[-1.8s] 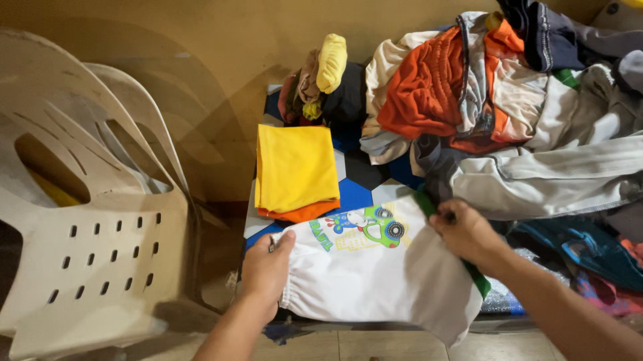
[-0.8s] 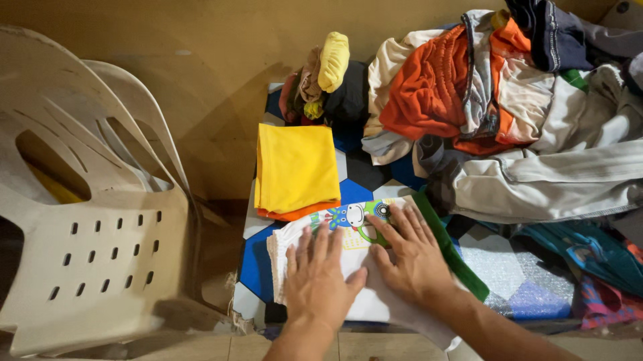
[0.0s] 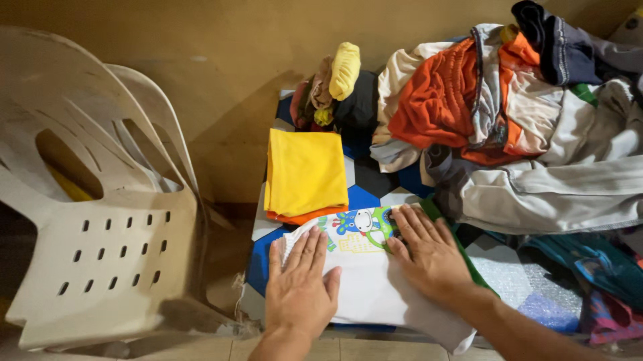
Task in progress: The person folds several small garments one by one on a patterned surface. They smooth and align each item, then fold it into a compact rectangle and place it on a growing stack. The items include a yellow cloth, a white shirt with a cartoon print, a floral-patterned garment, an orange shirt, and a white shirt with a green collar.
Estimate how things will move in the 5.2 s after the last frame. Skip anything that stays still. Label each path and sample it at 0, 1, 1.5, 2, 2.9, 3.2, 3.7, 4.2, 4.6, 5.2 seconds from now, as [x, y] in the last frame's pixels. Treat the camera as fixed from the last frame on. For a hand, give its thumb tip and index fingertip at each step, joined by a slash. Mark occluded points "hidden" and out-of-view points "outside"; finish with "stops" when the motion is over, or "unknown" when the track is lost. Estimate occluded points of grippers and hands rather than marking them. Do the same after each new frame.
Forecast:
white cartoon-print shorts with green trim: [370, 271] [409, 242] [457, 50] [414, 258] [390, 252] [395, 248] [421, 223] [343, 205] [288, 143] [282, 131]
left hand: [338, 271]/[323, 231] [367, 171]/[374, 171] [346, 66]/[359, 54] [350, 272]/[366, 262] [370, 281]/[358, 234] [357, 302]/[357, 271] [423, 253]/[406, 253] [322, 192]/[328, 193] [278, 149]/[261, 144] [288, 159]/[275, 133]
right hand: [390, 242]/[395, 209] [421, 216]/[404, 193] [555, 56]/[540, 39] [499, 251]/[486, 244] [396, 254]/[405, 215] [402, 241]/[409, 206] [427, 234]/[412, 240] [375, 199]/[365, 199] [324, 164]/[336, 143] [294, 196]/[307, 162]

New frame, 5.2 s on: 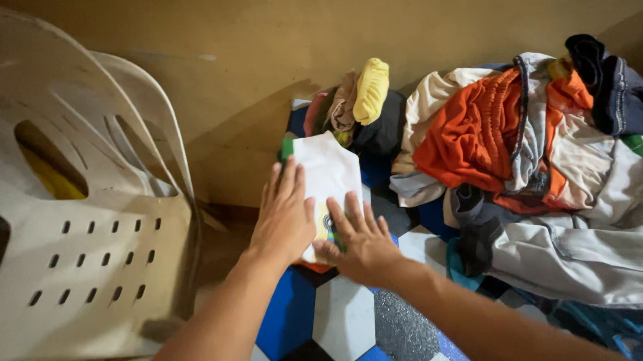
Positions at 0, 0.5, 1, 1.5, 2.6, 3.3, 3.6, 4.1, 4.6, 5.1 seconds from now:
white cartoon-print shorts with green trim: [323, 191] [334, 205] [342, 210] stops
dark floral underwear: [530, 125] [530, 125] [541, 132] [542, 131] [447, 239] [429, 236] [443, 236] [470, 292] [436, 237] [419, 256]
left hand: [312, 198]/[299, 165] [317, 214]/[300, 172] [401, 222]/[397, 190] [639, 176]/[616, 104] [312, 229]/[351, 240] [379, 171]/[419, 207] [384, 224]/[372, 245] [465, 258]/[469, 205] [458, 188]/[443, 239] [357, 226]/[339, 203]
right hand: [316, 244]/[332, 200] [356, 252]/[352, 218] [540, 172]/[540, 176] outside/[622, 113] [595, 175]/[582, 174] [532, 203]/[514, 214] [604, 176]/[576, 196] [540, 274]/[499, 269] [598, 174]/[574, 153] [548, 217]/[544, 211]

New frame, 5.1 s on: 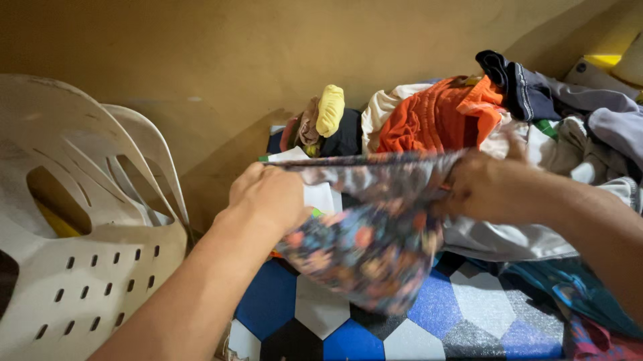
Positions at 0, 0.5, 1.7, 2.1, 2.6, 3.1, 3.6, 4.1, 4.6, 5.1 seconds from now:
dark floral underwear: [367, 231] [379, 218] [409, 140] [374, 261] [376, 265] [374, 262] [377, 263] [371, 267] [382, 270] [377, 269]
left hand: [305, 205]/[291, 190] [300, 170]/[298, 183] [295, 139]/[296, 108] [300, 311]/[312, 301] [303, 284]/[305, 280] [367, 296]/[364, 261] [370, 300]/[371, 266] [400, 323]/[407, 290] [340, 268]/[324, 260] [332, 266]/[320, 268]
right hand: [437, 177]/[440, 175] [485, 157]/[487, 178] [526, 128]/[519, 118] [470, 307]/[467, 296] [457, 290]/[464, 296] [389, 236]/[383, 235] [378, 222]/[378, 219] [371, 240]/[367, 219] [402, 237]/[399, 238] [405, 258]/[416, 258]

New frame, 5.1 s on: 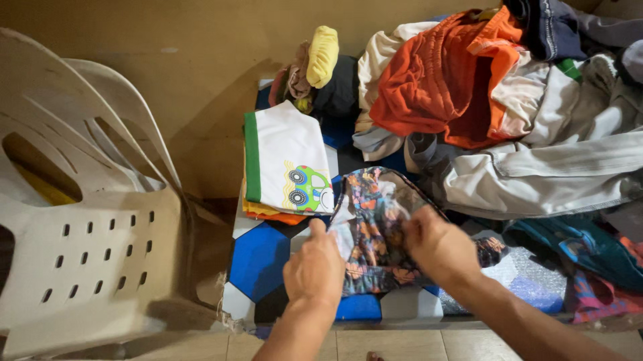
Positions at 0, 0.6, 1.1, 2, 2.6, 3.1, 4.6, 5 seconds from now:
dark floral underwear: [380, 236] [386, 232] [383, 230] [382, 220] [374, 227] [380, 225] [385, 253] [388, 210]
left hand: [331, 235]/[319, 237] [404, 295]/[396, 269] [374, 254]/[370, 249] [368, 262]/[371, 246] [371, 251]/[340, 235] [388, 265]/[385, 245] [409, 227]/[408, 207] [381, 202]/[355, 169]
right hand: [409, 223]/[421, 223] [414, 281]/[406, 262] [426, 254]/[418, 243] [398, 271]/[399, 254] [376, 245]/[398, 233] [402, 261]/[400, 242] [417, 207]/[407, 212] [412, 194]/[392, 196]

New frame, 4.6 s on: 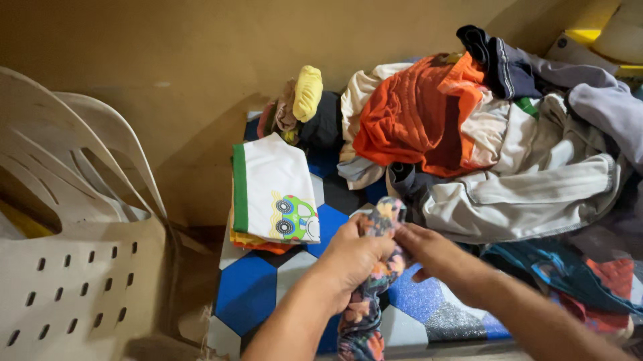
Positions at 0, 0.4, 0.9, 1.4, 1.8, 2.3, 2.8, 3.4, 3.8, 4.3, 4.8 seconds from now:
dark floral underwear: [370, 276] [371, 234] [384, 154] [388, 141] [361, 148] [358, 172] [346, 163] [371, 175] [366, 156] [387, 158] [359, 169]
left hand: [390, 250]/[389, 231] [364, 226]/[339, 195] [343, 194]/[328, 173] [348, 181]/[339, 138] [330, 153]/[321, 155] [324, 146]/[351, 142] [336, 156]/[315, 161] [337, 168]/[342, 168] [316, 124]/[328, 125] [392, 157]/[354, 131] [305, 136]/[329, 131]
right hand: [398, 230]/[389, 236] [392, 219]/[374, 221] [386, 156]/[373, 161] [392, 150]/[376, 164] [363, 165]/[348, 155] [366, 157]/[351, 145] [383, 152]/[367, 136] [392, 115]/[377, 125] [390, 146]/[385, 120] [420, 119]/[399, 126] [389, 164]/[369, 151]

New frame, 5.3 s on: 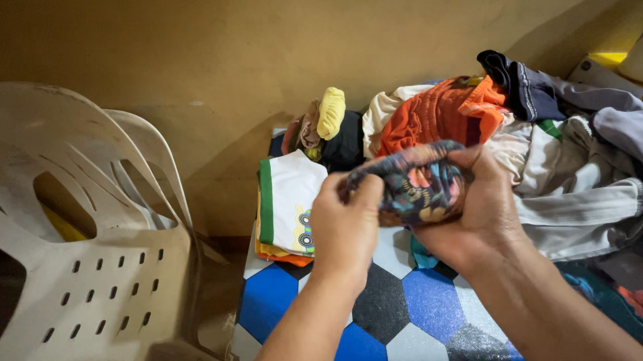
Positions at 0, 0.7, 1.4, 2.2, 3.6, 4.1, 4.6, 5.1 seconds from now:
dark floral underwear: [410, 186] [416, 194] [404, 196] [396, 177] [354, 103] stops
bright orange garment with cream panel: [495, 120] [495, 120] [495, 120] [495, 120] [495, 120] [507, 110] [400, 183] [388, 217]
left hand: [377, 174]/[371, 183] [422, 186]/[412, 186] [335, 161]/[351, 161] [371, 167]/[383, 203] [312, 206]/[303, 179] [376, 186]/[365, 176] [385, 119]/[391, 141] [392, 120]/[414, 130]
right hand: [449, 149]/[430, 152] [450, 163]/[428, 162] [453, 155]/[420, 165] [408, 151]/[420, 143] [389, 117]/[391, 116] [513, 79]/[505, 74] [410, 219]/[410, 198] [387, 197]/[381, 195]

